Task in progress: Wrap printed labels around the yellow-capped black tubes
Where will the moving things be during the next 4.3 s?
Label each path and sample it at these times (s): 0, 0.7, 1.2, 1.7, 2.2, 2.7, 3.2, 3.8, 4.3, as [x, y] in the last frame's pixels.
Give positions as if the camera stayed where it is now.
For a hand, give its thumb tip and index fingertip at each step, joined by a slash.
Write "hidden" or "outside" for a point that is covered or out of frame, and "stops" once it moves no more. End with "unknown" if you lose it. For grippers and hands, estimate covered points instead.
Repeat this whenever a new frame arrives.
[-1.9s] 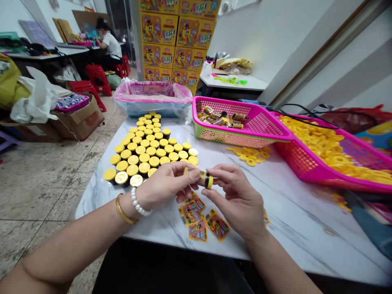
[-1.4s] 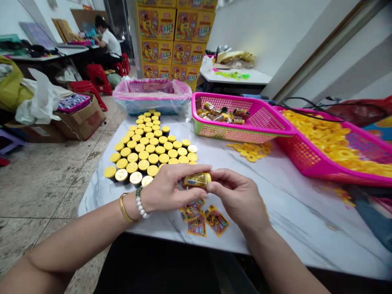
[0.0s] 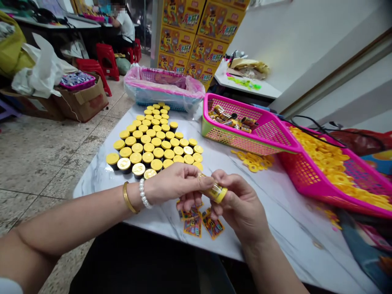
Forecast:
yellow-capped black tube: [214, 190] [204, 177] [204, 190] [243, 130] hidden hidden hidden hidden hidden
printed yellow sleeve label: [213, 189] [202, 176] [203, 189] [243, 130] hidden hidden hidden hidden hidden
printed yellow sleeve label: hidden hidden hidden hidden [185, 207] [209, 192] [199, 175] [207, 186] [212, 174]
left hand: [226, 180]/[205, 192] [221, 174]/[204, 181] [221, 169]/[201, 188] [207, 153]/[199, 171] [203, 161]/[198, 169] [220, 192]/[206, 194] [206, 169]/[201, 160] [214, 176]/[207, 165] [212, 164]/[199, 177]
right hand: [222, 194]/[222, 185] [203, 189]/[211, 174] [210, 192]/[212, 181] [231, 141]/[247, 117] [193, 206]/[188, 207] [220, 189]/[216, 192] [197, 178]/[192, 172] [206, 175]/[206, 184] [220, 163]/[220, 185]

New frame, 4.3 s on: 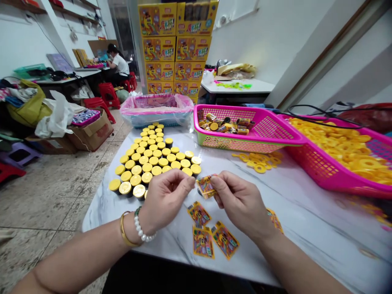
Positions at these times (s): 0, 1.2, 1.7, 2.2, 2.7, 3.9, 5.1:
printed yellow sleeve label: [206, 187] [204, 183] [202, 180] [197, 178] [194, 176] stops
yellow-capped black tube: hidden hidden hidden [206, 191] [201, 193] [216, 182] [199, 181]
left hand: [200, 178]/[194, 191] [201, 178]/[199, 184] [199, 183]/[195, 181] [195, 173]/[192, 181] [192, 168]/[188, 174] [196, 171]/[191, 181] [203, 178]/[200, 178]
right hand: [211, 175]/[218, 197] [211, 177]/[211, 195] [200, 188]/[203, 195] [211, 188]/[198, 182] [210, 198]/[197, 192] [214, 185]/[217, 178] [205, 191]/[202, 170]

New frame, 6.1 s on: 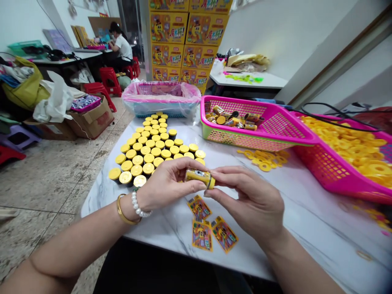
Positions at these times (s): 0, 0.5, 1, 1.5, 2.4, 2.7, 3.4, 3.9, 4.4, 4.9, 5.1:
printed yellow sleeve label: [198, 178] [205, 174] [206, 183] [208, 185] hidden hidden hidden hidden hidden hidden hidden
yellow-capped black tube: [201, 179] [207, 174] [208, 185] [209, 186] hidden hidden hidden hidden hidden hidden hidden
printed yellow sleeve label: [202, 235] [202, 235] [202, 235] [202, 235] [202, 235] [201, 232] [224, 194] [209, 175] [198, 162] [197, 164] [199, 167]
yellow-capped black tube: hidden hidden hidden hidden hidden hidden hidden hidden hidden [232, 158] [227, 170]
left hand: [210, 184]/[211, 173] [208, 170]/[203, 168] [213, 166]/[205, 175] [213, 170]/[204, 186] [205, 173]/[202, 181] [208, 181]/[204, 189] [207, 177]/[206, 193] [211, 179]/[206, 187] [199, 162]/[192, 173] [196, 162]/[190, 167] [197, 164]/[192, 168]
right hand: [207, 188]/[213, 175] [208, 182]/[212, 170] [218, 189]/[216, 178] [217, 191]/[219, 187] [241, 144]/[239, 133] [201, 238]/[196, 238] [231, 191]/[229, 196] [214, 187]/[209, 187] [203, 167]/[200, 162] [231, 160]/[227, 149] [238, 172]/[227, 156]

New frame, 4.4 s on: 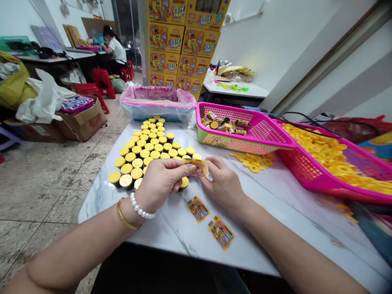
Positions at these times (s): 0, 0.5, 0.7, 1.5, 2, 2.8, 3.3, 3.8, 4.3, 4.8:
printed yellow sleeve label: [197, 167] [196, 168] [198, 171] [204, 176] [203, 176] [200, 181] [205, 184] [206, 183] [205, 193] [206, 188]
yellow-capped black tube: hidden [228, 162] [225, 173] [223, 176] [216, 176] [203, 182] [207, 184] [209, 184] [205, 195] [207, 189]
left hand: [200, 166]/[193, 176] [196, 166]/[191, 171] [197, 168]/[192, 172] [205, 170]/[199, 179] [207, 171]/[200, 180] [217, 186]/[209, 173] [213, 192]/[214, 179] [213, 186]/[211, 180] [213, 173]/[200, 195] [215, 174]/[198, 187]
right hand: [200, 171]/[197, 166] [226, 164]/[222, 154] [234, 174]/[224, 161] [217, 180]/[223, 170] [221, 179]/[221, 172] [211, 190]/[212, 174] [212, 190]/[215, 178] [216, 183]/[207, 180] [211, 197]/[212, 190] [211, 193]/[211, 178]

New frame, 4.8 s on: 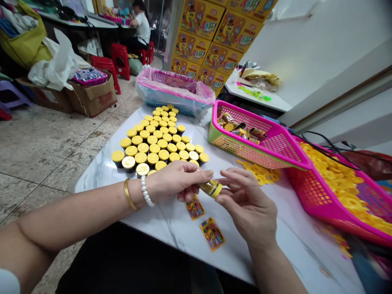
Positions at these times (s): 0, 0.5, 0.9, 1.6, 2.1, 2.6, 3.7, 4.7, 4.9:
printed yellow sleeve label: [210, 187] [216, 188] [212, 184] [241, 180] [239, 188] [232, 184] hidden hidden hidden
yellow-capped black tube: [212, 188] [218, 190] [215, 185] [243, 182] [241, 189] [234, 185] hidden hidden hidden
printed yellow sleeve label: hidden hidden hidden hidden hidden hidden [209, 231] [225, 158] [225, 175]
printed yellow sleeve label: hidden hidden hidden hidden hidden hidden hidden [221, 165] [228, 186]
left hand: [228, 175]/[203, 184] [221, 194]/[226, 190] [226, 194]/[223, 183] [253, 159]/[229, 177] [255, 168]/[234, 178] [248, 160]/[226, 182] [234, 164]/[226, 173] [222, 162]/[214, 173] [218, 174]/[212, 188]
right hand: [214, 193]/[220, 178] [218, 192]/[215, 183] [229, 185]/[212, 177] [256, 185]/[254, 181] [245, 191]/[250, 181] [240, 190]/[242, 179] [213, 228]/[206, 221] [224, 162]/[227, 153] [225, 176]/[226, 178]

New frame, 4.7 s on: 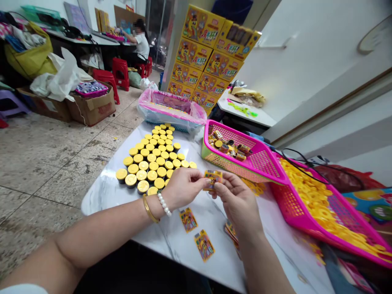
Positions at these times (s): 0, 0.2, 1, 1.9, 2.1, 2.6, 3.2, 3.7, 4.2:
printed yellow sleeve label: [214, 178] [214, 192] [220, 191] [217, 191] [216, 189] [210, 178] [206, 175] [212, 180] [209, 181]
yellow-capped black tube: hidden hidden hidden hidden hidden hidden [224, 180] [222, 184] [213, 183]
printed yellow sleeve label: [210, 185] [215, 203] [200, 216] stops
left hand: [212, 182]/[205, 191] [208, 192]/[203, 204] [215, 179]/[211, 187] [217, 186]/[218, 190] [217, 188]/[216, 191] [208, 171]/[207, 176] [205, 167]/[201, 172] [216, 171]/[207, 180] [222, 179]/[212, 181]
right hand: [213, 182]/[215, 174] [214, 194]/[215, 195] [224, 183]/[213, 194] [221, 186]/[216, 204] [213, 190]/[210, 204] [197, 177]/[197, 174] [232, 182]/[222, 173] [218, 186]/[223, 179] [215, 190]/[219, 174]

